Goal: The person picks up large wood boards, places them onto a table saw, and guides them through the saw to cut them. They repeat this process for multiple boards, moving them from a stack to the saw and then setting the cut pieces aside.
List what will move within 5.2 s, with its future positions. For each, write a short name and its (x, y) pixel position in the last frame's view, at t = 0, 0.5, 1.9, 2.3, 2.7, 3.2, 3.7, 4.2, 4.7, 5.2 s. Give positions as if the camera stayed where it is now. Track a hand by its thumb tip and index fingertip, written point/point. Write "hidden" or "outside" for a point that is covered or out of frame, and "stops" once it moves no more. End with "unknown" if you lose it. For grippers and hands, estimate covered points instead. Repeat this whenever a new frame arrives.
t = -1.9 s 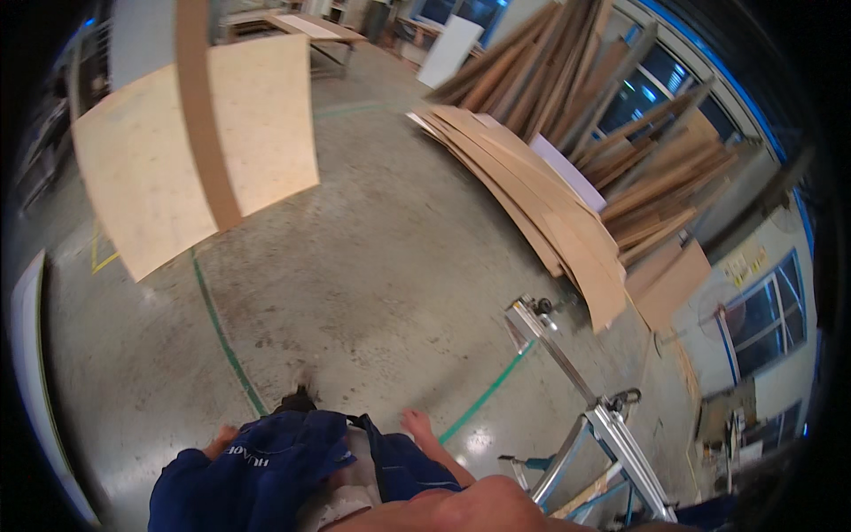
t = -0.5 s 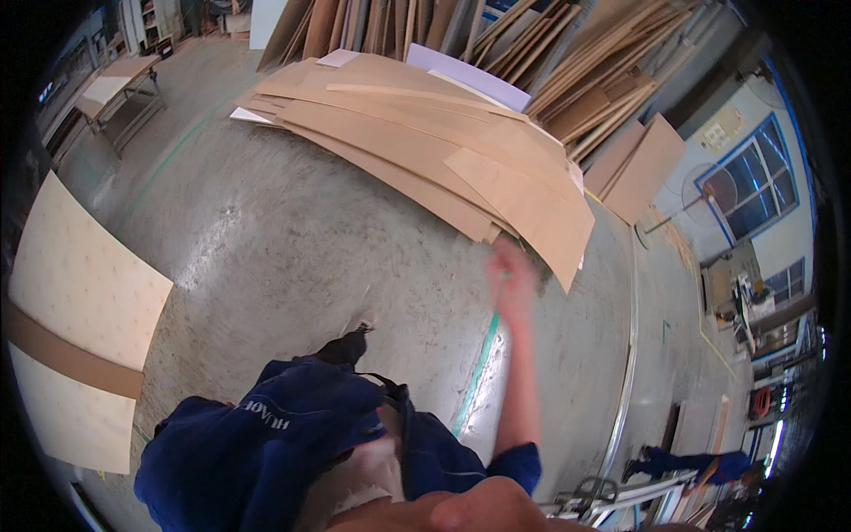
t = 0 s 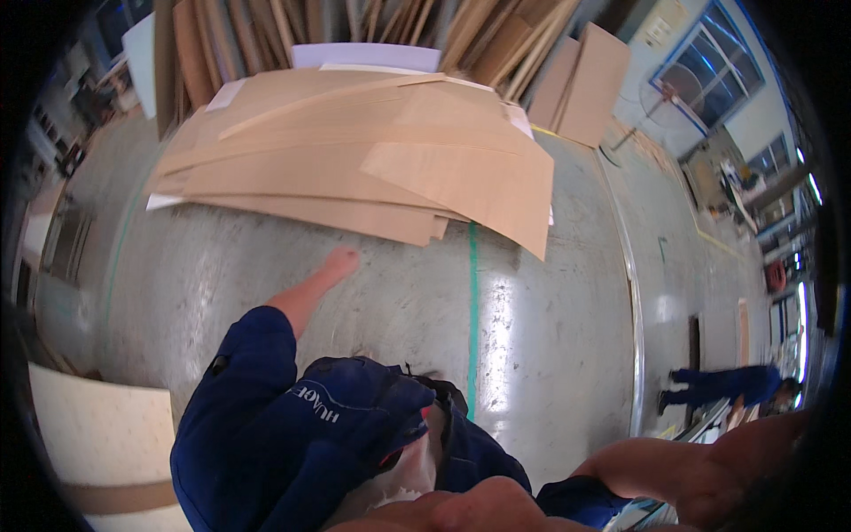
large tan MDF board: (593, 86) (593, 86) (593, 86) (593, 86) (593, 86) (593, 86) (593, 86) (596, 86) (593, 89) (609, 101)
left hand: (356, 260)/(355, 266) (460, 264)/(448, 269) (559, 222)/(555, 220) (560, 178)/(557, 179) (611, 117)/(609, 120) (593, 83)/(592, 85) (586, 45)/(579, 43) (592, 47)/(588, 46) (581, 50)/(576, 48) (587, 45)/(584, 47)

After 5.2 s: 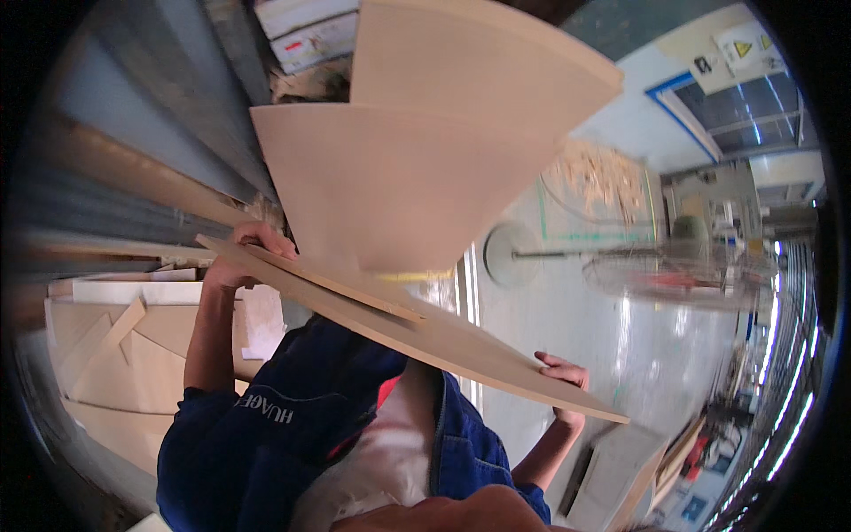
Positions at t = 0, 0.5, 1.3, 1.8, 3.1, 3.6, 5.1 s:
large tan MDF board: (425, 339) (369, 383) (396, 395) (375, 376) (396, 425) (397, 466) (409, 489)
narrow MDF panel: (332, 282) (390, 270) (524, 441) (501, 347) (560, 452) outside outside
left hand: (268, 263)/(269, 255) (256, 241)/(295, 265) (456, 429)/(468, 389) (499, 311)/(499, 296) (583, 452)/(589, 440) (542, 522)/(547, 517) outside/(537, 528)
right hand: (550, 386)/(544, 371) (530, 447)/(527, 439) (510, 462)/(507, 456) (506, 477)/(495, 478) outside outside outside

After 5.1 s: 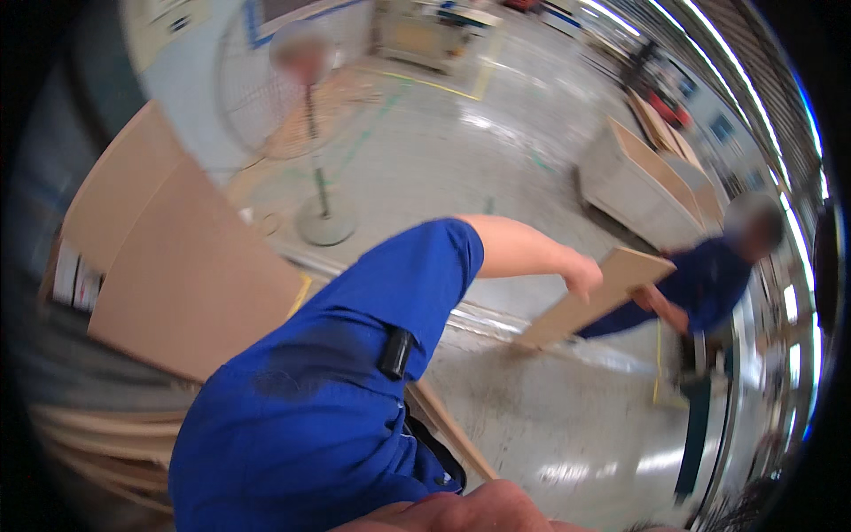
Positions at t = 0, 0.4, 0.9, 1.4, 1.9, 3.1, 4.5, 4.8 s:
large tan MDF board: (445, 426) (431, 358) (331, 308) (312, 292) (333, 280) (453, 364) (353, 359) (403, 385)
large pinkish-brown MDF board: (193, 279) (193, 279) (193, 279) (194, 279) (222, 301) (279, 315) (286, 307) (300, 297)
narrow MDF panel: (592, 299) (590, 242) (590, 242) hidden hidden hidden hidden hidden
left hand: (580, 304)/(575, 293) (429, 332)/(429, 305) (196, 210)/(199, 209) (128, 272)/(117, 274) (163, 287)/(162, 292) (216, 314)/(212, 310) (220, 282)/(214, 278) (226, 289)/(216, 285)
right hand: (562, 508)/(559, 503) (552, 381)/(549, 375) (411, 286)/(414, 285) (376, 281)/(384, 279) (412, 289)/(417, 283) (581, 497)/(587, 470) (398, 415)/(430, 453) (456, 454)/(489, 490)

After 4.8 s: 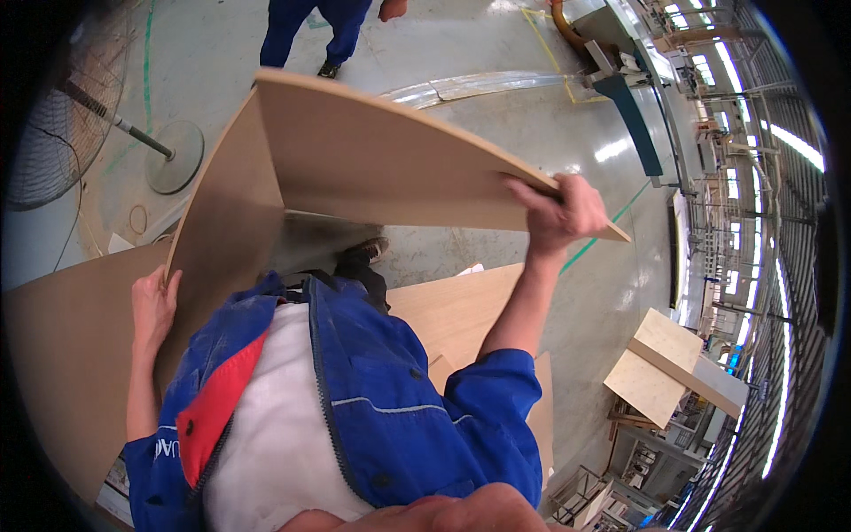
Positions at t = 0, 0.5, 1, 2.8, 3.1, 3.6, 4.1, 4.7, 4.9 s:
large tan MDF board: (412, 160) (567, 156) (613, 168) (673, 296) (680, 300) (684, 303) (691, 306) (696, 299) (698, 294)
large pinkish-brown MDF board: (229, 213) (375, 135) (477, 81) (670, 202) (678, 220) (686, 239) (692, 259) (696, 257) (698, 255)
left hand: (180, 274)/(169, 285) (295, 186)/(282, 192) (427, 90)/(417, 90) (668, 191)/(666, 186) (676, 210)/(674, 206) (684, 231)/(683, 228) (691, 249)/(690, 246) stops
right hand: (505, 179)/(555, 188) (612, 175)/(637, 192) (657, 195)/(668, 210) (686, 316)/(686, 324) (691, 321)/(692, 328) (696, 321)/(696, 327) (698, 322)/(699, 328) (705, 310)/(706, 315) (705, 305)/(706, 309)

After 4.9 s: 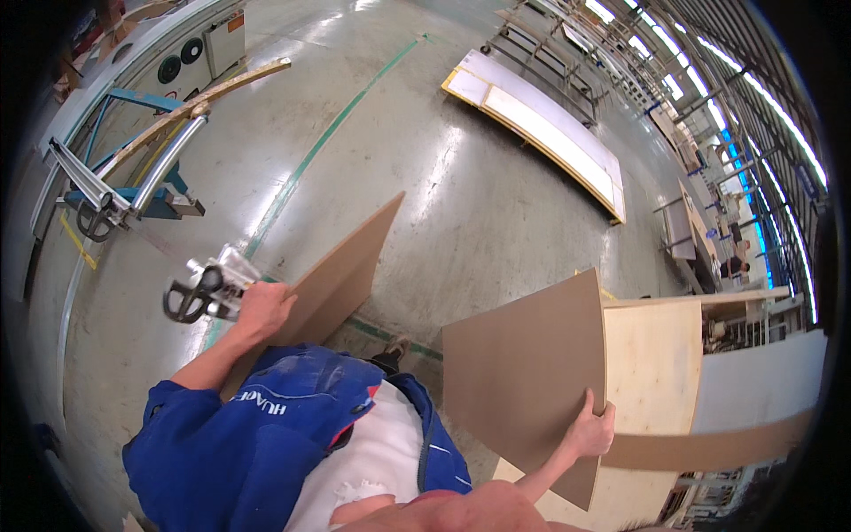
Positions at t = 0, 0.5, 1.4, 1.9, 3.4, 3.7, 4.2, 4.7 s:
large tan MDF board: (528, 376) (563, 219) (474, 59) (421, 12) outside outside outside outside
large pinkish-brown MDF board: (332, 286) (368, 208) (346, 86) (330, 48) (269, 1) outside outside (264, 1)
left hand: (294, 300)/(284, 301) (341, 224)/(329, 232) (330, 87)/(323, 94) (317, 53)/(314, 57) (260, 3)/(259, 5) outside stops
right hand: (590, 395)/(605, 409) (597, 216)/(613, 223) (496, 49)/(506, 49) (436, 0)/(445, 1) outside outside outside outside

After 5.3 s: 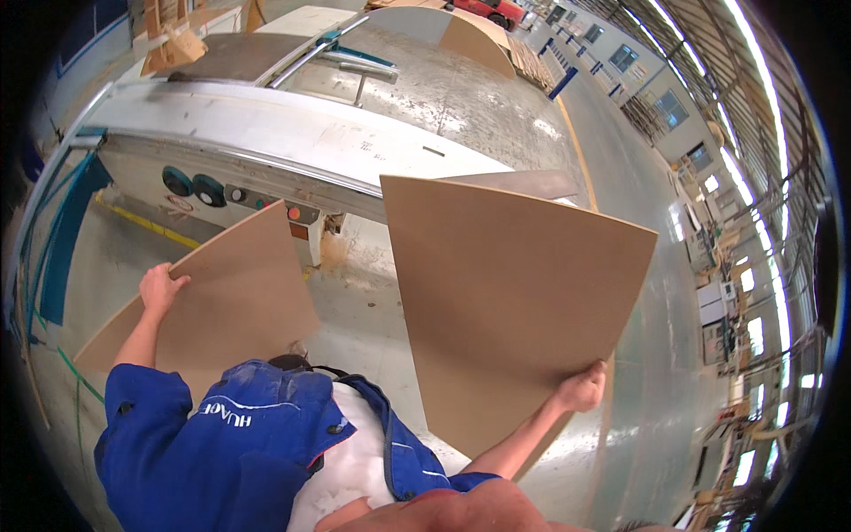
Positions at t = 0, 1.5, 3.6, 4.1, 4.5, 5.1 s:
large tan MDF board: (505, 306) (439, 170) (492, 200) (504, 201) (525, 199) (525, 199)
large pinkish-brown MDF board: (226, 299) (275, 300) (309, 320) (298, 324) (303, 333) (302, 395)
saw's aluminium sliding table: (312, 140) (312, 140) (316, 148) (337, 157) (359, 151) (359, 151)
left hand: (186, 280)/(172, 276) (238, 319)/(222, 318) (273, 330)/(246, 324) (267, 336)/(240, 331) (269, 346)/(250, 344) (318, 398)/(301, 395)
right hand: (599, 359)/(585, 371) (435, 89)/(450, 97) (544, 303)/(545, 299) (568, 300)/(568, 297) (575, 290)/(566, 296) (371, 289)/(362, 304)

